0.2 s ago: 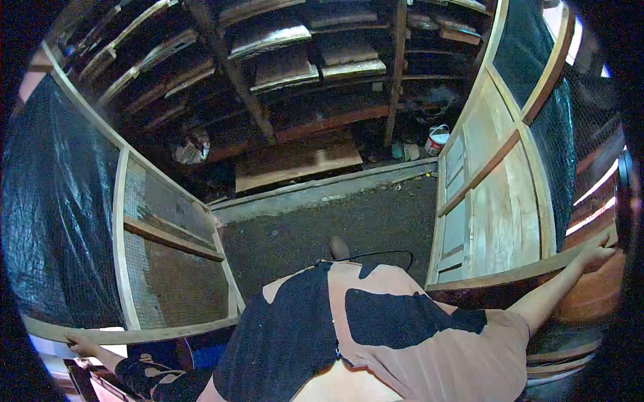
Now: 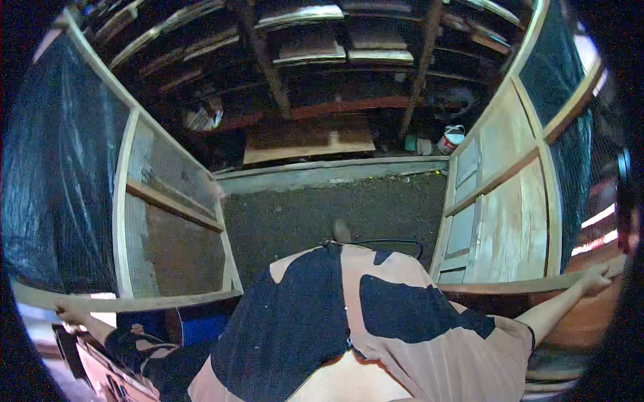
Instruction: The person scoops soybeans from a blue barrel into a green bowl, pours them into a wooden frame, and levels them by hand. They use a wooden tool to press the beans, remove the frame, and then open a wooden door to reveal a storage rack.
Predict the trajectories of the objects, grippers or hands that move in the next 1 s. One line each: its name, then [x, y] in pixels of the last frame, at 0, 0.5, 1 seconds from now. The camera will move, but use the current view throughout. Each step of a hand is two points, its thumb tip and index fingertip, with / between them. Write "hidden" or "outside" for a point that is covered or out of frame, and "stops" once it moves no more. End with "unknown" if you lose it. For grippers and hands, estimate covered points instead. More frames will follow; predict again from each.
right hand: [608, 262]/[608, 270] [603, 262]/[603, 273] [509, 227]/[517, 230]

